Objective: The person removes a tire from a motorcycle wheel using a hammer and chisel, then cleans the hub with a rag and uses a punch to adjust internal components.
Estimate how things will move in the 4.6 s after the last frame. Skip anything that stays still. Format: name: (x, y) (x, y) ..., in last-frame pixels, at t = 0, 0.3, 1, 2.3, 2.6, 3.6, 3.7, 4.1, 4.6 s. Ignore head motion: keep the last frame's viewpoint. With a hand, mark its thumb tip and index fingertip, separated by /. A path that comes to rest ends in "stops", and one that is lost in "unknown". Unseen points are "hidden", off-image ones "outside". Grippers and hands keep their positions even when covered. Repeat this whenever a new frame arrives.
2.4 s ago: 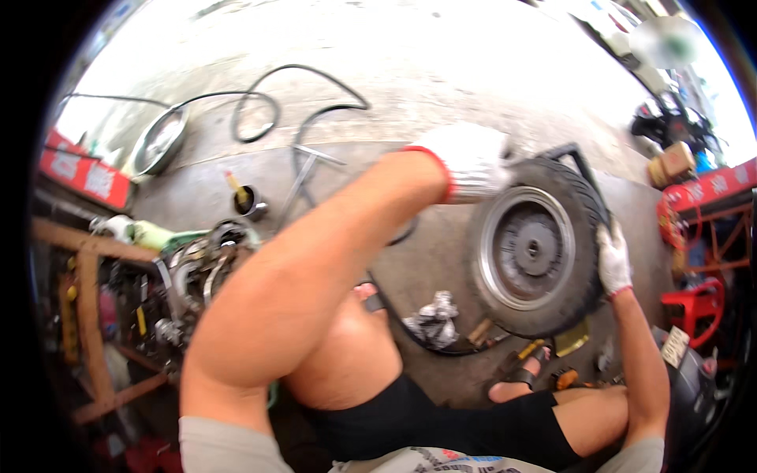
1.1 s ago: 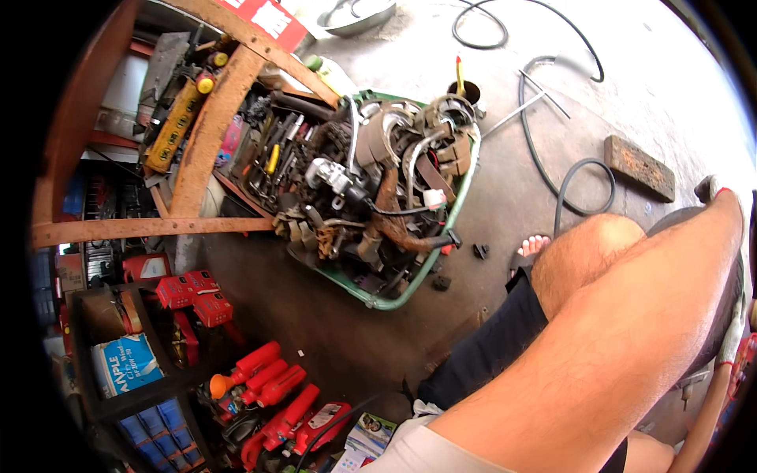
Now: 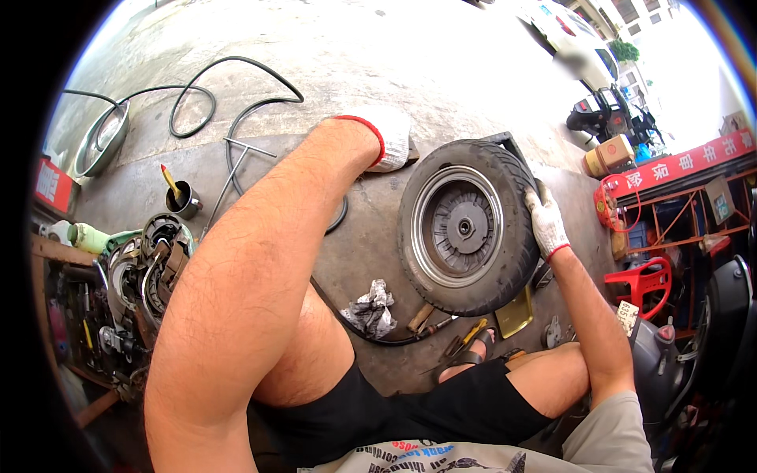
motorcycle wheel with tire: (468, 227) (468, 227) (469, 226) (402, 213) (391, 211) (394, 208) (403, 203) (492, 183) (487, 189)
black rectangular frame stand: (506, 144) (506, 144) (506, 144) (517, 187) (509, 192) (501, 203) stops
left hand: (402, 151)/(390, 147) (400, 151)/(391, 145) (399, 154)/(388, 147) (375, 183)/(344, 124) (362, 183)/(342, 125) (388, 201)/(377, 125) (402, 192)/(391, 117) (434, 117)/(423, 102) (431, 144)/(415, 138)

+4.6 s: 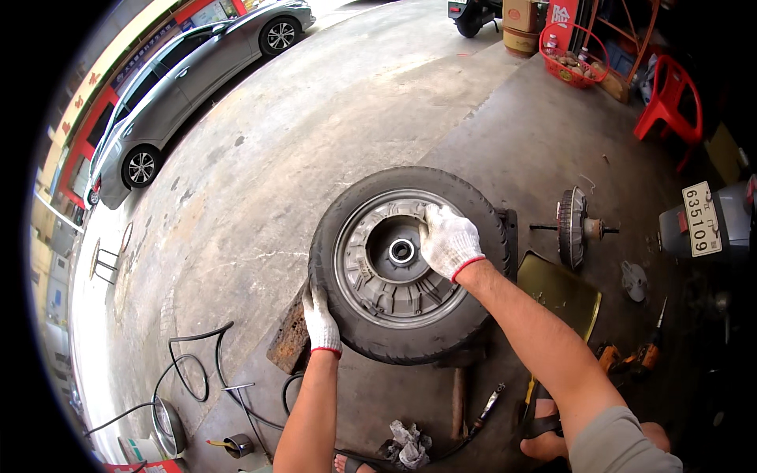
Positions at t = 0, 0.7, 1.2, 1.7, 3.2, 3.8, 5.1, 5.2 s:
motorcycle wheel with tire: (407, 264) (423, 258) (422, 261) (425, 240) (434, 231) (429, 241) stops
left hand: (315, 286)/(309, 281) (340, 311)/(336, 308) (353, 312)/(339, 308) (242, 457)/(235, 430) outside outside stops
right hand: (422, 225)/(428, 218) (441, 210)/(448, 206) (439, 210)/(447, 202) (455, 207)/(461, 196) (504, 291)/(496, 284) (521, 307)/(521, 297) (512, 305)/(521, 301) (514, 306)/(523, 302)

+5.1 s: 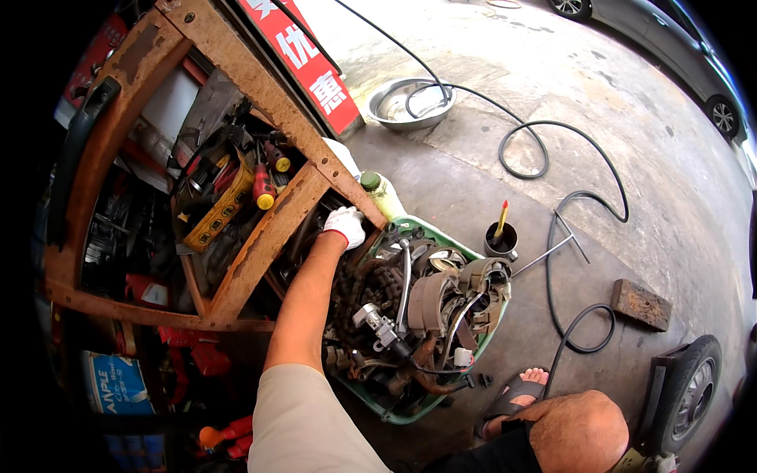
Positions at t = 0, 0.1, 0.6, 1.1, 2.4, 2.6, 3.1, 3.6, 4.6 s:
long steel punch rod: hidden hidden hidden hidden (705, 384) (701, 373) (722, 384) (726, 382) hidden
right hand: (657, 455)/(653, 458) (656, 456)/(652, 460) (657, 458)/(654, 457) (659, 455)/(658, 454) (667, 409)/(661, 403) (645, 415)/(643, 408) (589, 429)/(590, 438) (615, 433)/(613, 432) unknown

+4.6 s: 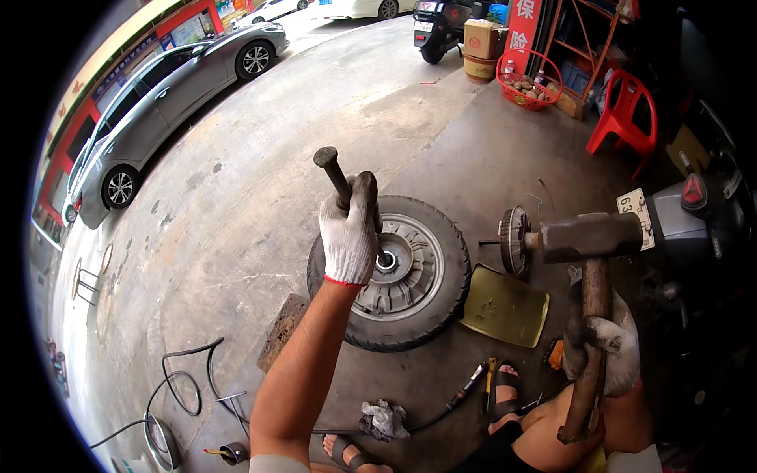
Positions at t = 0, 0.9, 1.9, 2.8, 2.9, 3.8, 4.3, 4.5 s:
wooden-handled sledge hammer: (594, 290) (579, 301) (541, 179) (509, 248) (517, 254) (538, 281) (529, 279) (523, 269)
long steel punch rod: (352, 203) (389, 212) (414, 221) (380, 225) (377, 223) (341, 222) (323, 217) (329, 207)
left hand: (363, 173)/(367, 205) (408, 201)/(404, 223) (431, 218)/(424, 235) (396, 216)/(397, 233) (393, 210)/(395, 229) (341, 186)/(352, 214) (312, 177)/(327, 204) (323, 169)/(337, 195)
right hand: (588, 323)/(582, 286) (573, 326)/(564, 298) (538, 263)/(535, 205) (505, 305)/(508, 277) (510, 307)/(511, 277) (528, 315)/(521, 283) (519, 313)/(512, 285) (511, 301)/(505, 273)

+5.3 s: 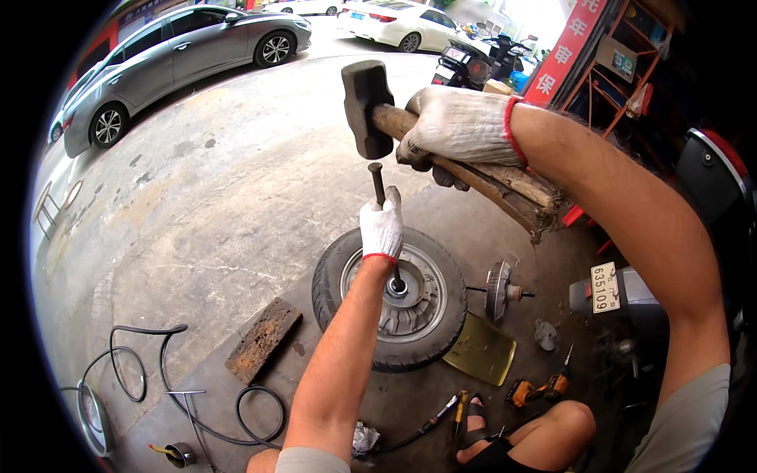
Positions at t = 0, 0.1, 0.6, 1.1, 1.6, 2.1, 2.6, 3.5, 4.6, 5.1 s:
wooden-handled sledge hammer: (414, 130) (404, 135) (407, 172) (543, 313) (504, 361) (479, 359) (438, 385) (395, 387) hidden (414, 417)
long steel punch rod: (383, 213) (381, 211) (385, 227) (399, 221) (259, 338) (289, 419) (278, 422) (248, 406) stops
left hand: (392, 187)/(394, 217) (391, 188)/(393, 218) (399, 201)/(401, 226) (416, 192)/(413, 228) (277, 325)/(283, 348) (323, 405)/(318, 403) (308, 412)/(308, 410) unknown
right hand: (404, 157)/(416, 153) (396, 162)/(412, 160) (418, 192)/(429, 187) (548, 338)/(534, 317) (512, 372)/(497, 366) (485, 367)/(480, 368) (460, 372)/(462, 379) (419, 380)/(418, 378) (426, 402)/(425, 398) (405, 427)/(411, 417)

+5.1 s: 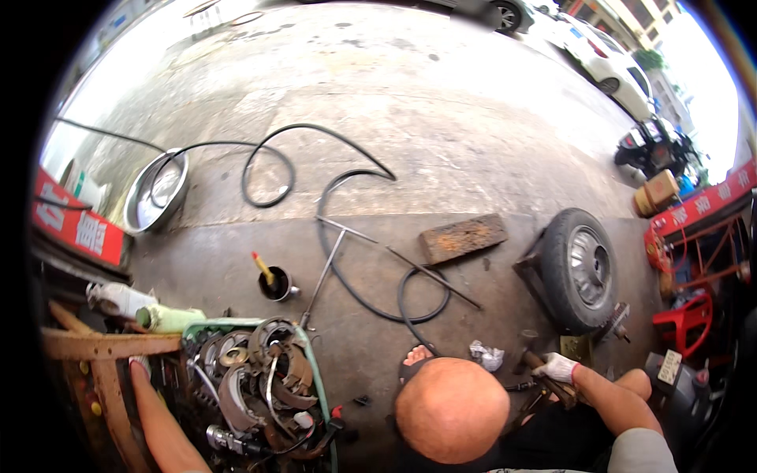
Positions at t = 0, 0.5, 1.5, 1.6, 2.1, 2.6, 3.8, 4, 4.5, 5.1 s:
wooden-handled sledge hammer: (544, 370) (527, 357) (521, 398) (521, 398) (521, 398) hidden hidden hidden hidden hidden
short steel chisel: hidden hidden (428, 337) (454, 314) (504, 300) (502, 294) hidden hidden hidden (491, 279)
left hand: (144, 325)/(138, 317) (125, 338)/(121, 336) (378, 341)/(369, 331) (454, 310)/(446, 300) (330, 361)/(323, 340) (224, 409)/(218, 393) (106, 433)/(87, 401) unknown
right hand: (533, 374)/(535, 371) (509, 352)/(504, 351) (484, 299)/(474, 292) (472, 311)/(461, 302) (497, 305)/(495, 311) (495, 298)/(494, 304) (485, 286)/(482, 289) (483, 284)/(480, 288) (481, 285)/(477, 287) (484, 292)/(480, 292)

